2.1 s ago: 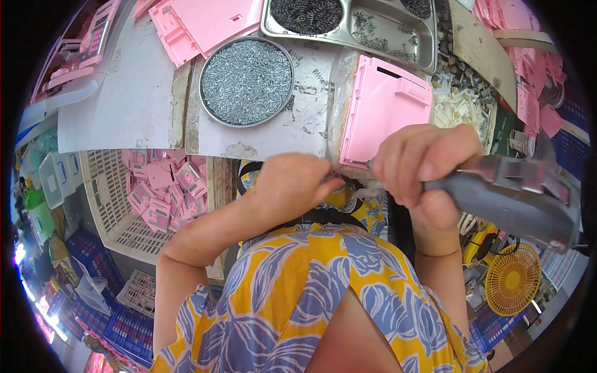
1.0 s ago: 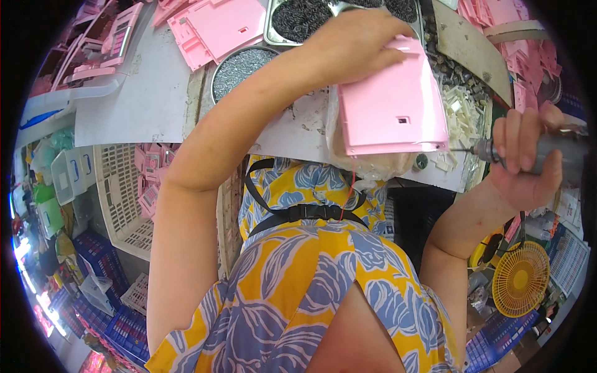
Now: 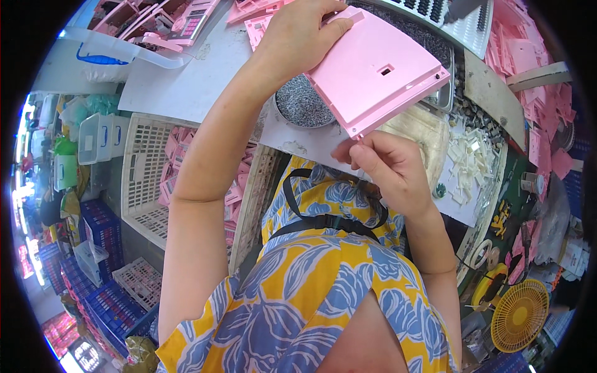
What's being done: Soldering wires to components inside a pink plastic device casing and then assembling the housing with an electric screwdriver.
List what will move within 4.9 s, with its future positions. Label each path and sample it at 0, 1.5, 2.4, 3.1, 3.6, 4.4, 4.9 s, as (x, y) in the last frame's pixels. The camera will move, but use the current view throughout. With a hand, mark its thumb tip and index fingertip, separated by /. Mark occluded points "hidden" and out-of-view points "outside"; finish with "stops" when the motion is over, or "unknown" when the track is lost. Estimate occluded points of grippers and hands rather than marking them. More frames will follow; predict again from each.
closed pink plastic casing: (375, 71) outside hidden hidden hidden hidden hidden
left hand: (353, 19)/(341, 15) outside (373, 177)/(385, 155) (420, 158)/(423, 153) (419, 173)/(417, 167) (396, 211)/(415, 204) (378, 209)/(397, 202)
right hand: (352, 157)/(342, 153) (477, 140)/(472, 118) (432, 147)/(440, 153) (449, 161)/(451, 158) (443, 168)/(446, 164) (420, 244)/(424, 232) (398, 207)/(405, 183)

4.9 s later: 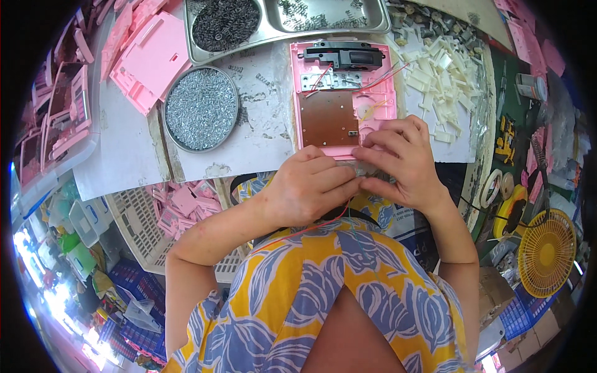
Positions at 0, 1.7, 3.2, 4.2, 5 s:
left hand: (338, 194)/(358, 181) (314, 171)/(314, 160) (287, 160)/(286, 132) (341, 12)/(341, 8) (305, 36)/(301, 34)

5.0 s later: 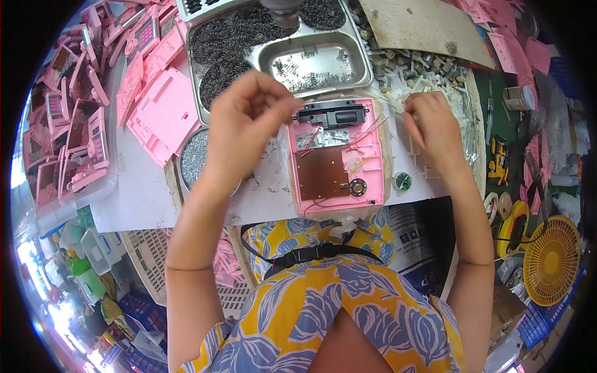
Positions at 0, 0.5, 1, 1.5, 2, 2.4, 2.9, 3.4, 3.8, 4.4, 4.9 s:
small metal spring: (297, 101) (351, 187) (412, 150) (351, 165) hidden hidden hidden (348, 166) stops
white plastic latch: hidden (373, 190) (429, 161) (368, 166) stops
small silver motor: hidden hidden hidden hidden hidden (459, 78) (401, 154) (398, 151) (395, 148) (412, 134) (404, 135)
left hand: (293, 104)/(290, 101) (337, 178)/(351, 186) (358, 178)/(358, 169) (339, 195)/(345, 184) (336, 195)/(345, 184) (343, 193)/(348, 182) (397, 156)/(395, 139) (453, 101)/(452, 95) (397, 65)/(392, 61) (369, 21)/(354, 15) (366, 16)/(356, 16)
right hand: (409, 114)/(413, 109) (384, 203)/(379, 184) (426, 175)/(420, 150) (384, 173)/(378, 158) (369, 175)/(364, 159) (452, 77)/(460, 68) (407, 164)/(398, 135) (457, 172)/(454, 160) (426, 163)/(429, 148) (418, 138)/(419, 133) (410, 136)/(409, 128)

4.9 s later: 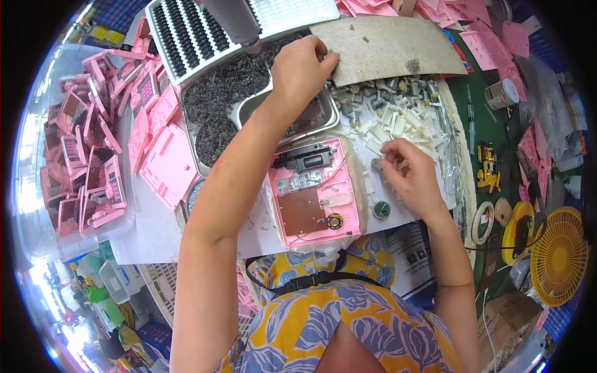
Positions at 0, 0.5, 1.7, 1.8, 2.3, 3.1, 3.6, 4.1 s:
small silver motor: (378, 165) (409, 160) (345, 229) (344, 230) (339, 235) (342, 236) (356, 223) (357, 195)
left hand: (330, 55)/(322, 56) (334, 82)/(329, 75) (334, 246)/(329, 220) (334, 246)/(329, 219) (325, 239)/(322, 231) (329, 239)/(328, 231) (322, 197)/(324, 185) (304, 190)/(302, 186)
right hand: (386, 164)/(385, 156) (413, 171)/(409, 156) (353, 242)/(348, 211) (352, 241)/(345, 210) (345, 246)/(350, 218) (350, 243)/(348, 229) (362, 229)/(361, 219) (364, 201)/(363, 187)

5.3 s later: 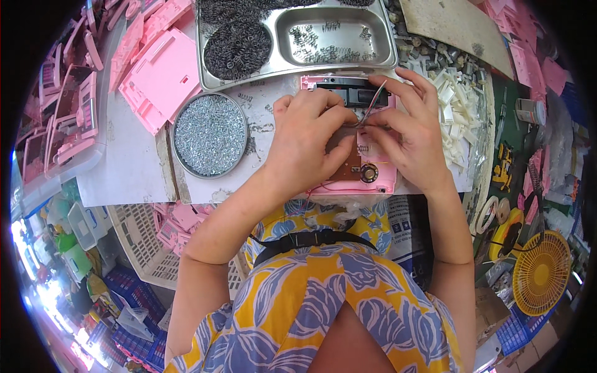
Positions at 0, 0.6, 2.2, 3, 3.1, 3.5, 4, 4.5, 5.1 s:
small silver motor: (371, 121) (383, 123) hidden (386, 122) stops
black-handled soldering iron: (536, 181) (536, 181) (536, 181) (535, 197) (535, 195) (539, 245) (440, 134) (437, 136) (460, 181)
left hand: (349, 142)/(353, 121) (347, 136)/(348, 122) (362, 143)/(374, 122) (357, 136)/(362, 131) (364, 137)/(367, 130) (371, 144)/(368, 141) (374, 147)/(370, 141) (372, 149)/(370, 143) (372, 133)/(374, 124)
right hand: (374, 129)/(376, 119) (392, 135)/(392, 126) (391, 140)/(393, 132) (532, 208)/(532, 202) (536, 205)/(534, 202) (535, 252)/(537, 242) (389, 151)/(425, 113) (388, 146)/(420, 112) (438, 180)/(457, 167)

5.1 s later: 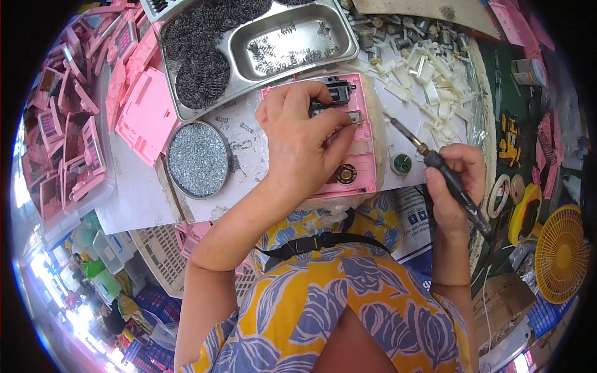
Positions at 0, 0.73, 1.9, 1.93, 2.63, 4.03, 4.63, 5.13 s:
black-handled soldering iron: (440, 168) (412, 163) (443, 163) (442, 161) (418, 153) (435, 158) (337, 76) (334, 82)
left hand: (346, 131)/(345, 121) (348, 130)/(346, 122) (350, 129)/(345, 119) (350, 129)/(345, 120) (352, 125)/(345, 119) (291, 140)/(286, 130) (329, 122)/(326, 117) (331, 125)/(326, 123)
right hand: (427, 168)/(446, 151) (405, 172)/(418, 153) (428, 172)/(445, 148) (428, 172)/(445, 148) (410, 168)/(422, 144) (427, 165)/(444, 144) (340, 109)/(353, 48) (340, 113)/(356, 51)

